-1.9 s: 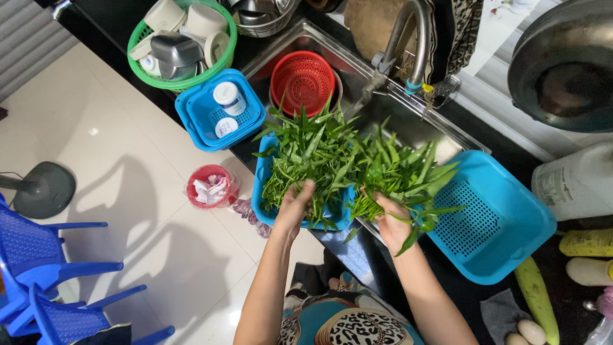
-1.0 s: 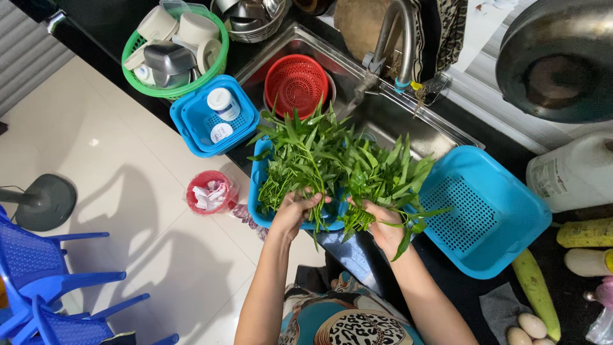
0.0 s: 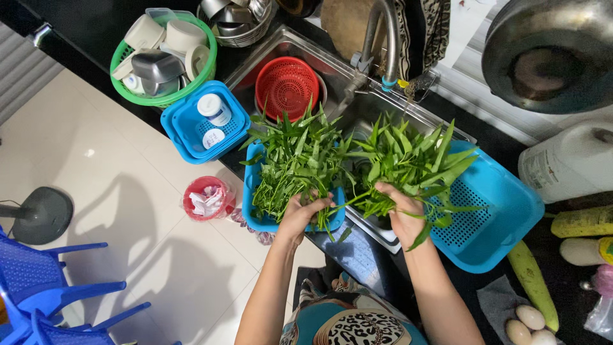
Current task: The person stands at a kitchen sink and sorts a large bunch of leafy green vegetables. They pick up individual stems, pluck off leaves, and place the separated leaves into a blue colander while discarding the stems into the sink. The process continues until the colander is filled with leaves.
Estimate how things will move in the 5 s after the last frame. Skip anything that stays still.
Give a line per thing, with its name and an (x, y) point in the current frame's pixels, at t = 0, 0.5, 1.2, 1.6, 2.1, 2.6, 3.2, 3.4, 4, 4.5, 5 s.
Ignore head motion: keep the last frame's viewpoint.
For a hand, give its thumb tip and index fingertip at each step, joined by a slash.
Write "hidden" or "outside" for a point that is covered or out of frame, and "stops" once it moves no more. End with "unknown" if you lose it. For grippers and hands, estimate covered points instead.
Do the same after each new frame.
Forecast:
large bunch of water spinach: (410, 168) (444, 169) (407, 171) (439, 165) (440, 159) (464, 168) (474, 167) (466, 166) (458, 166) (466, 163) (399, 172)
handful of loose water spinach scraps: (318, 190) (308, 180) (356, 185) (344, 190) (370, 205) (353, 197) (357, 186) (358, 186) (363, 182) (362, 187) (362, 187)
left hand: (327, 202)/(329, 197) (310, 179)/(308, 179) (368, 198)/(368, 188) (344, 187)/(348, 182) (376, 216)/(377, 218) (356, 191)/(360, 192) (362, 186)/(362, 186) (369, 189)/(371, 189) (384, 196)/(379, 188) (390, 223)/(368, 181) (402, 199)/(389, 190)
right hand: (388, 190)/(386, 185) (415, 188)/(420, 176) (379, 200)/(382, 185) (423, 191)/(419, 175) (412, 182)/(409, 170) (437, 196)/(441, 178) (442, 185)/(444, 171) (434, 188)/(438, 174) (435, 191)/(433, 180) (431, 186)/(433, 171) (382, 217)/(385, 193)

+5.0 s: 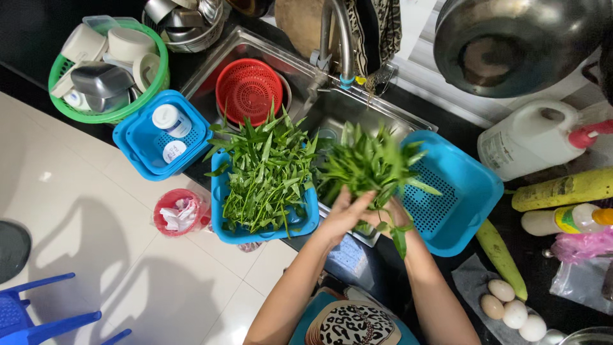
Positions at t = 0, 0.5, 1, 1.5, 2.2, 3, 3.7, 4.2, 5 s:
large bunch of water spinach: (369, 168) (420, 176) (413, 187) (423, 193) stops
small bunch of water spinach: hidden hidden hidden (313, 176) (381, 180) (404, 180) (336, 196) (331, 177) (401, 175)
left hand: (374, 193)/(363, 184) (289, 207)/(291, 192) (254, 224)/(249, 218) (290, 207)/(286, 203) (328, 194)/(335, 189) (336, 204)/(321, 190) (247, 214)/(244, 210) (300, 205)/(300, 196) (298, 196)/(291, 187)
right hand: (358, 213)/(358, 188) (432, 208)/(433, 203) (431, 192)/(437, 176) (334, 206)/(329, 201) (381, 175)/(367, 175) (405, 175)/(393, 183) (313, 204)/(312, 206) (310, 177)/(318, 183) (378, 174)/(374, 178)

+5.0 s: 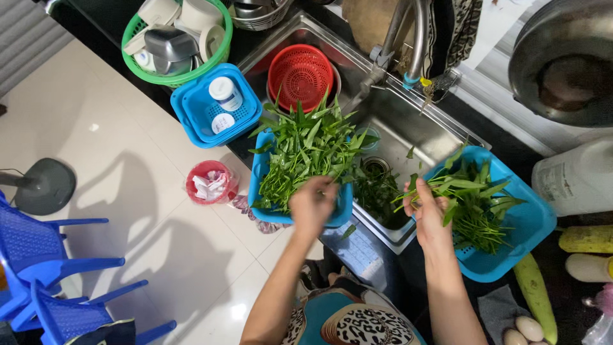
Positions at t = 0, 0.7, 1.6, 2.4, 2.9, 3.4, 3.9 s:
small bunch of water spinach: (445, 187) (351, 183) (405, 168) (420, 176) (449, 191) (446, 195) (377, 179)
left hand: (335, 188)/(329, 179) (304, 189)/(297, 184) (329, 197)/(325, 176) (367, 196)/(370, 185) (383, 201)/(389, 195) (318, 202)/(307, 196) (341, 205)/(340, 197)
right hand: (421, 181)/(415, 185) (337, 197)/(335, 198) (388, 168)/(379, 166) (401, 174)/(400, 174) (423, 192)/(420, 193) (415, 197)/(415, 197) (359, 184)/(360, 185)

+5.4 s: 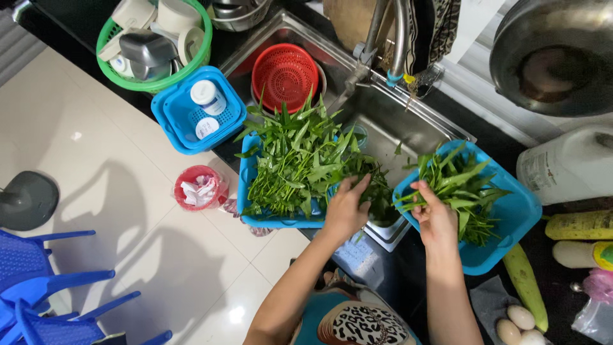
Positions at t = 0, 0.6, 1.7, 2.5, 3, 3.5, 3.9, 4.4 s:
small bunch of water spinach: (448, 187) (376, 231) (386, 184) (439, 230) (436, 213) (441, 210) (459, 206) (451, 192)
left hand: (371, 202)/(367, 177) (324, 195)/(319, 184) (339, 199)/(336, 192) (395, 235)/(392, 239) (388, 228)/(389, 227) (385, 212)/(372, 189) (401, 244)/(400, 239) (379, 228)/(370, 197)
right hand: (423, 187)/(423, 185) (359, 234)/(356, 241) (369, 187)/(371, 185) (416, 237)/(419, 231) (414, 211)/(416, 206) (414, 209)/(417, 203) (438, 210)/(450, 202) (466, 221)/(479, 194)

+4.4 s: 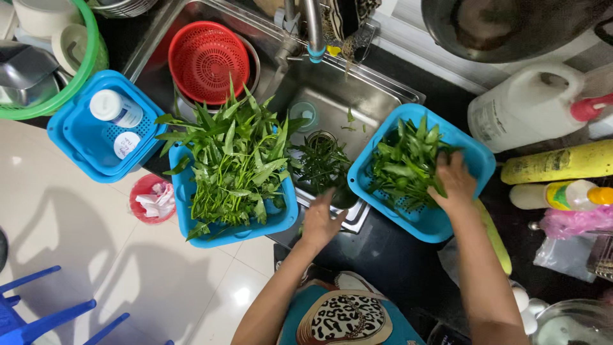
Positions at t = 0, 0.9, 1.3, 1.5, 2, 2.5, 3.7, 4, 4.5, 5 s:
single thin water spinach sprig: hidden hidden hidden hidden hidden (329, 154) (333, 189) (349, 185) (366, 181) (438, 157)
left hand: (347, 215)/(333, 185) (351, 249)/(349, 233) (312, 250)/(316, 236) (305, 239)/(311, 230) (279, 231)/(285, 223) (280, 233)/(286, 224) (328, 214)/(329, 204) (332, 204)/(338, 198) (342, 198)/(340, 197) (306, 215)/(301, 204)
right hand: (431, 188)/(440, 160) (453, 173)/(458, 154) (421, 165)/(418, 153) (320, 189)/(316, 182) (330, 167)/(328, 150) (329, 160)/(327, 147) (347, 187)/(339, 190) (356, 189)/(355, 191) (364, 185)/(365, 187) (439, 175)/(443, 163)

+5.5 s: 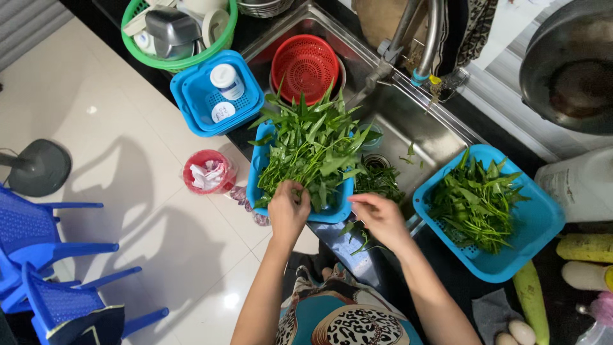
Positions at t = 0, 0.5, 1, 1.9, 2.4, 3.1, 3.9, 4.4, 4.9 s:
few water spinach stems: (308, 172) (376, 163) (420, 171) (453, 173) (397, 179) (366, 170) (448, 181) (449, 182) (453, 179)
left hand: (305, 190)/(298, 189) (347, 198)/(346, 178) (373, 194)/(376, 190) (389, 205)/(368, 170) (296, 183)/(293, 183) (342, 208)/(343, 204) (378, 182)/(383, 180) (404, 201)/(402, 197) (321, 182)/(306, 164)
right hand: (354, 207)/(348, 199) (375, 173)/(366, 176) (422, 177)/(410, 182) (449, 181)/(440, 184) (395, 190)/(387, 193) (367, 179)/(358, 184) (426, 191)/(421, 189) stops

